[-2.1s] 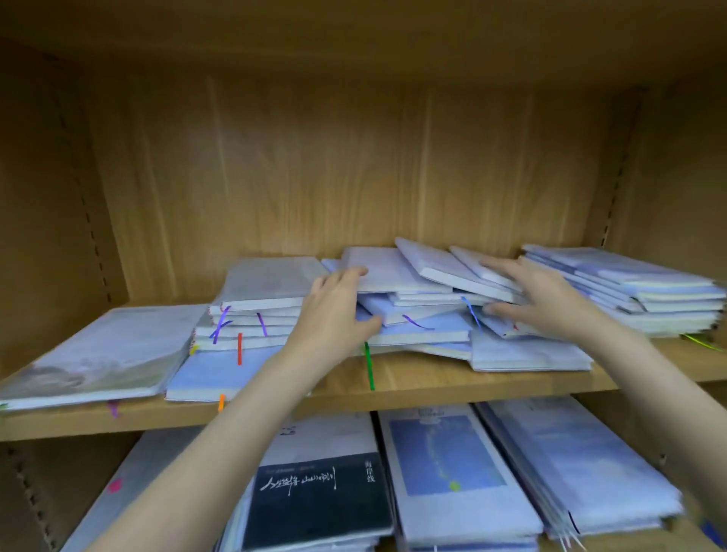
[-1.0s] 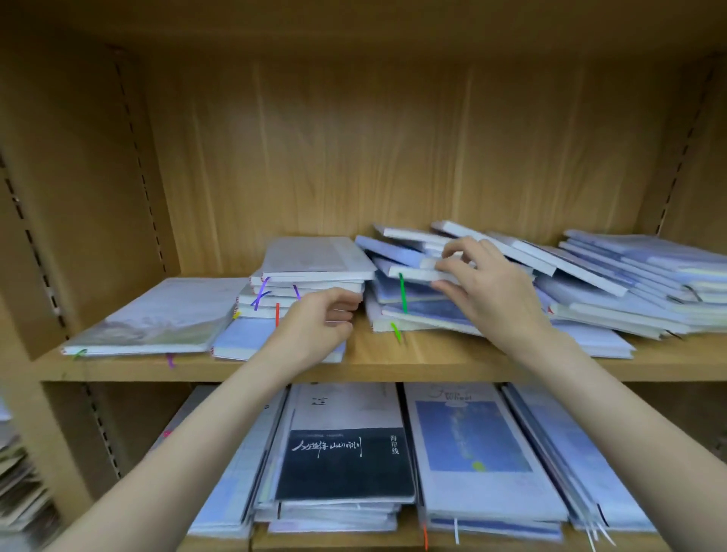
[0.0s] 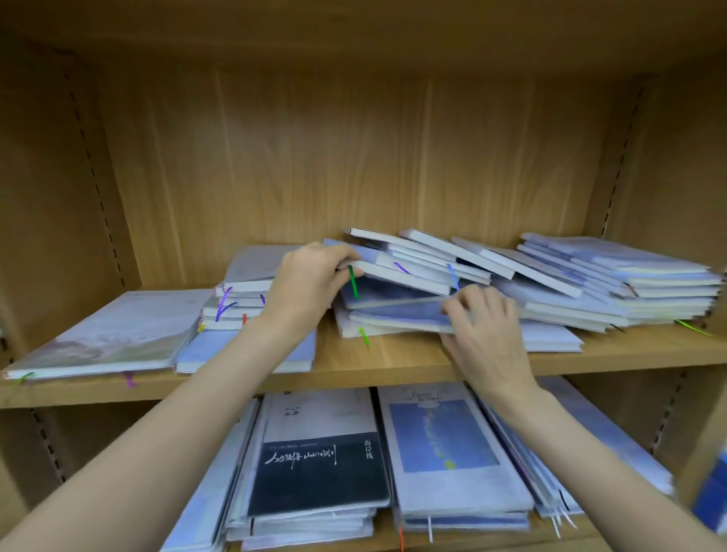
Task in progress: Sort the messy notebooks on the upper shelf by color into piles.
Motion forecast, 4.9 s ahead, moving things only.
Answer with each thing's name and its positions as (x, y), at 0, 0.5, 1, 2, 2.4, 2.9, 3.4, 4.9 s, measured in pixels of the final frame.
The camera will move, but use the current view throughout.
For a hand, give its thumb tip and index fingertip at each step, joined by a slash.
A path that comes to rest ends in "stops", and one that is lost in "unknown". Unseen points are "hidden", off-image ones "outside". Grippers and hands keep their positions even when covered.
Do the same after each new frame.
purple landscape-cover notebook: (411, 311) (406, 269) (411, 265) (98, 317) (111, 317) (126, 312) stops
purple notebook with blue ribbon: (437, 266) (437, 245) hidden hidden hidden hidden hidden (425, 285)
plain lavender notebook: (457, 253) (466, 234) (437, 225) hidden hidden hidden hidden (434, 252)
plain lavender notebook: (392, 241) (404, 222) (387, 232) hidden hidden hidden hidden (382, 256)
blue notebook with green ribbon: (392, 274) (392, 252) (352, 255) (378, 308) stops
left hand: (361, 267)/(353, 260) (354, 233)/(353, 226) (339, 257)/(341, 249) (9, 389)/outside (34, 389)/(4, 333) (25, 384)/outside (32, 358)/(25, 314) (380, 262)/(382, 221)
right hand: (468, 322)/(459, 310) (453, 278)/(445, 272) (436, 244)/(446, 245) (122, 340)/(136, 322) (133, 362)/(144, 333) (178, 337)/(164, 329) (190, 301)/(186, 276) (457, 266)/(455, 250)

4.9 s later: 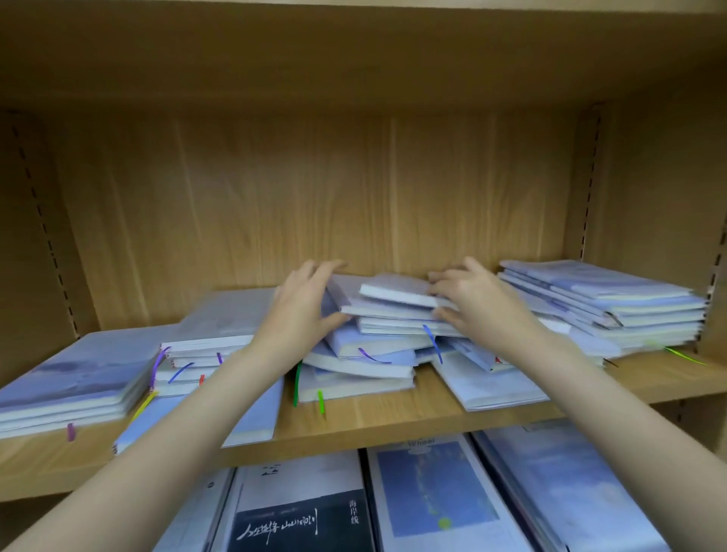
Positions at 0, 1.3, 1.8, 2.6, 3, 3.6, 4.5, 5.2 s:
purple notebook with blue ribbon: (400, 327) (398, 335) (410, 309) (41, 246) (82, 362) stops
plain lavender notebook: (407, 291) (405, 298) (396, 284) (396, 303) (396, 303) (396, 303) (408, 293) (314, 302)
plain lavender notebook: (358, 299) (358, 299) (389, 296) (342, 305) (342, 305) (342, 305) (361, 312) (340, 325)
left hand: (348, 307)/(348, 263) (314, 319)/(330, 293) (349, 336)/(357, 286) (13, 444)/(33, 408) outside/(20, 449) (208, 359)/(228, 327) (307, 326)/(327, 304) (142, 466)/(138, 349)
right hand: (430, 306)/(429, 287) (415, 342)/(411, 321) (422, 297)/(427, 291) (55, 280)/(34, 267) (80, 401)/(67, 377) (391, 327)/(398, 283) (442, 312)/(431, 303) (378, 321)/(368, 316)

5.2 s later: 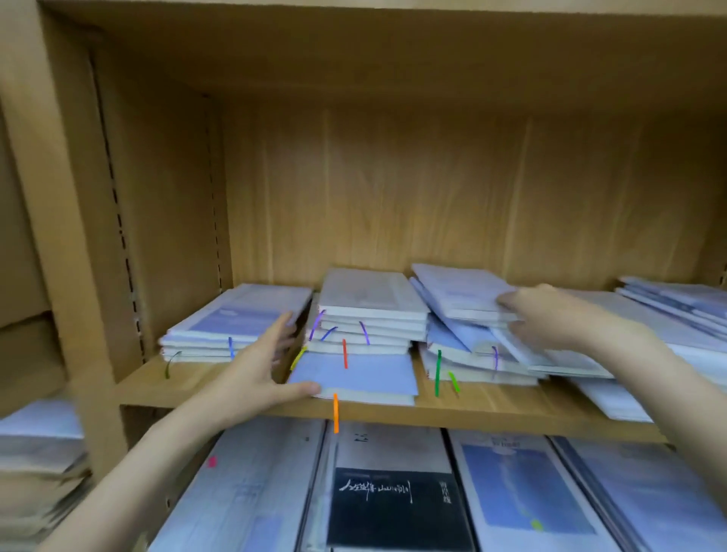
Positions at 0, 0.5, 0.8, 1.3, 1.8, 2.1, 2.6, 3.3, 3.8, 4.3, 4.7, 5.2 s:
stack of gray notebooks with ribbons: (368, 305) (361, 305) (366, 304) (362, 306) (352, 307) (349, 283) (349, 305) (354, 305) (349, 299) (352, 307) (357, 303) (357, 303)
blue notebook with orange ribbon: (354, 373) (354, 373) (339, 369) (350, 349) (355, 357) stops
plain lavender notebook: (463, 288) (495, 294) stops
left hand: (331, 403)/(300, 307) (332, 358)/(319, 301) (313, 401)/(305, 307) (324, 339)/(282, 263) (310, 368)/(283, 294) (322, 363)/(305, 293) (286, 364)/(271, 314) (285, 335)/(289, 306) (298, 342)/(284, 294) (302, 346)/(288, 294) (357, 329)/(362, 286) (450, 327)/(448, 285)
right hand: (516, 316)/(500, 310) (402, 347)/(396, 290) (399, 320)/(399, 287) (376, 336)/(379, 273) (368, 336)/(371, 281) (367, 297)/(377, 250) (362, 333)/(373, 283) (358, 307)/(375, 291) (355, 281)/(380, 278) (386, 315)/(397, 285) (514, 325)/(515, 274) (562, 371)/(547, 320)

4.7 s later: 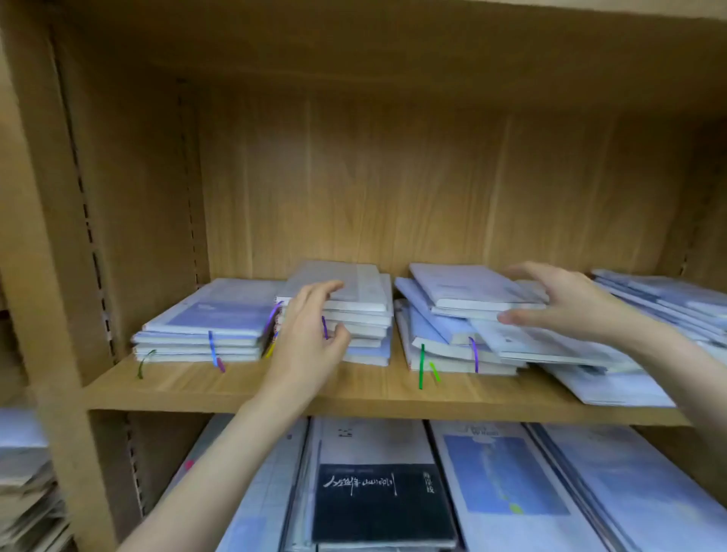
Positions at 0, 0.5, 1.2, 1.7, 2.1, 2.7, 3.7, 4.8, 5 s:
plain lavender notebook: (471, 286) (471, 286) (495, 282) (547, 251) (517, 291) (590, 283) (612, 272) (581, 260) (608, 217)
plain lavender notebook: (477, 313) (477, 313) (498, 295) (555, 269) (521, 327) (608, 317) (622, 282) (582, 271) (601, 228)
pale green notebook: (540, 344) (530, 339) (557, 332) (557, 332) (557, 332) (557, 332) (664, 301) hidden hidden
bunch of pale notebooks: (595, 310) (595, 310) (595, 310) (595, 310) (595, 310) (595, 310) (589, 292) (556, 290) (573, 263)
lavender notebook with green sticker: hidden hidden hidden hidden hidden hidden (635, 342) (546, 326) (486, 278)
left hand: (339, 325)/(344, 281) (431, 321)/(429, 279) (450, 295)/(461, 266) (482, 341)/(471, 304) (479, 325)/(504, 296) (551, 321)/(557, 295) (584, 356)/(598, 340) (482, 302)/(512, 298) (413, 293)/(460, 272)
right hand: (493, 317)/(493, 268) (537, 361)/(523, 312) (505, 315)/(506, 281) (568, 276)/(578, 263) (581, 334)/(552, 322) (625, 322)/(613, 287) (633, 307)/(629, 269) (616, 311)/(613, 277) (643, 265)/(646, 228)

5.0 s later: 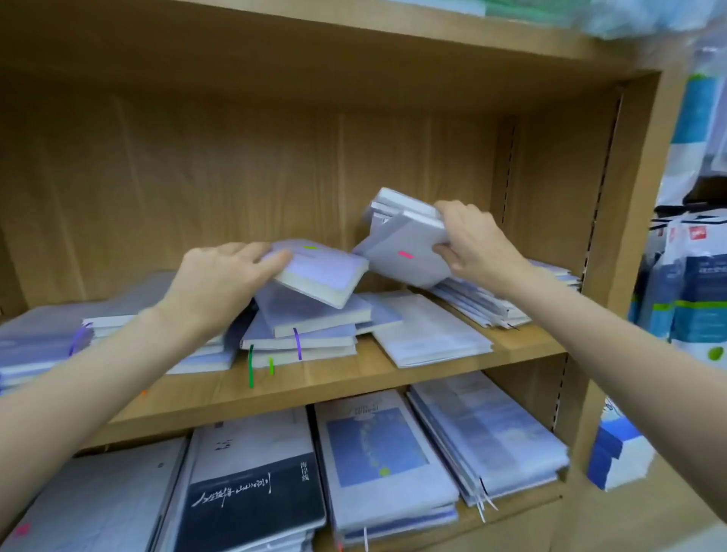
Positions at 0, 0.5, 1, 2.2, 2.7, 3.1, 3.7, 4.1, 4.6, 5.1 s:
plain lavender notebook: (409, 203) (414, 293) (417, 283) (425, 281) (425, 281) (425, 281) (425, 281) (425, 281) (423, 278) (415, 276)
plain lavender notebook: (398, 213) (426, 330) (430, 308) (451, 308) (451, 308) (451, 308) (451, 308) (451, 308) (429, 297) (426, 302)
bunch of pale notebooks: (403, 245) (429, 344) (426, 325) (447, 326) (447, 326) (447, 326) (447, 326) (447, 326) (426, 319) (421, 319)
lavender notebook with green sticker: (316, 269) (310, 289) (292, 282) (275, 271) (291, 292) stops
pale notebook with pink sticker: hidden (355, 312) (241, 307) (192, 279) (315, 310) stops
blue watercolor notebook with cream pages: (381, 313) (381, 313) (381, 313) (342, 351) (343, 326) (394, 181) (512, 255) (504, 258) stops
blue notebook with green ribbon: (295, 337) (295, 337) hidden (299, 309) (283, 328) (271, 342) stops
left hand: (238, 292)/(280, 266) (262, 305)/(277, 291) (309, 362)/(321, 331) (278, 315)/(289, 293) (271, 341)/(281, 327) (314, 171)/(311, 157) (481, 259)/(496, 249) (416, 325)/(393, 291) (420, 346)/(369, 296) (408, 342)/(369, 299)
right hand: (439, 242)/(437, 210) (450, 362)/(440, 304) (438, 349)/(440, 288) (384, 369)/(376, 351) (391, 324)/(391, 331) (472, 105)/(468, 129) (558, 269)/(542, 262) (477, 306)/(473, 288) (445, 325)/(445, 302) (428, 306)/(431, 275)

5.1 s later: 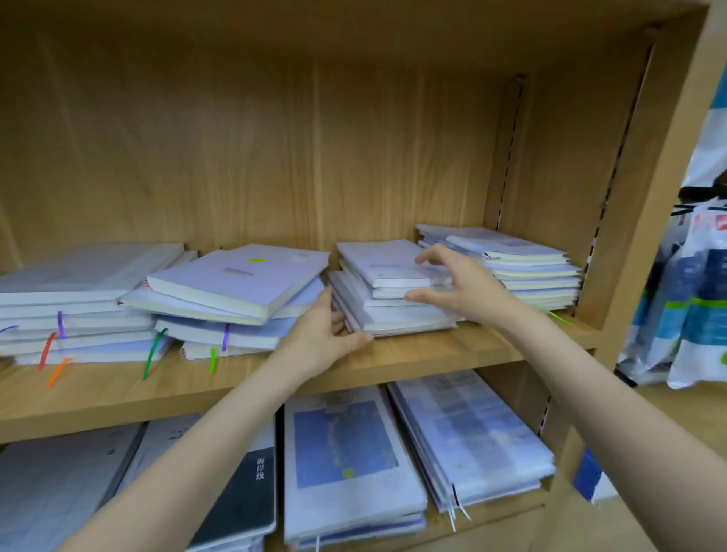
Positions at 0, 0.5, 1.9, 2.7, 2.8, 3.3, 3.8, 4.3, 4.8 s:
plain lavender notebook: (389, 261) (382, 256) (379, 264) (376, 259) (373, 253) (391, 265) stops
plain lavender notebook: (395, 293) (387, 277) (379, 298) (374, 285) (366, 265) (380, 296) hidden hidden hidden
bunch of pale notebooks: (392, 311) (385, 289) (379, 311) (365, 300) (360, 281) (345, 309) stops
lavender notebook with green sticker: (244, 275) (244, 275) (244, 275) (244, 275) (244, 275) (235, 274) (259, 284) (257, 233) (86, 260)
thin pale blue notebook: (392, 328) (401, 316) (360, 324) (360, 324) (360, 324) (360, 324) hidden hidden hidden
left hand: (374, 338)/(336, 285) (351, 312)/(348, 268) (328, 330)/(334, 291) (266, 331)/(291, 300) (245, 324)/(273, 293) (125, 328)/(118, 267) (143, 325)/(133, 277) (118, 328)/(130, 297) outside
right hand: (399, 297)/(408, 261) (402, 299)/(396, 240) (391, 321)/(378, 261) (383, 305)/(383, 258) (383, 289)/(386, 246) (207, 324)/(231, 263) (255, 318)/(246, 275) (263, 239)/(254, 224) (76, 281)/(84, 253)

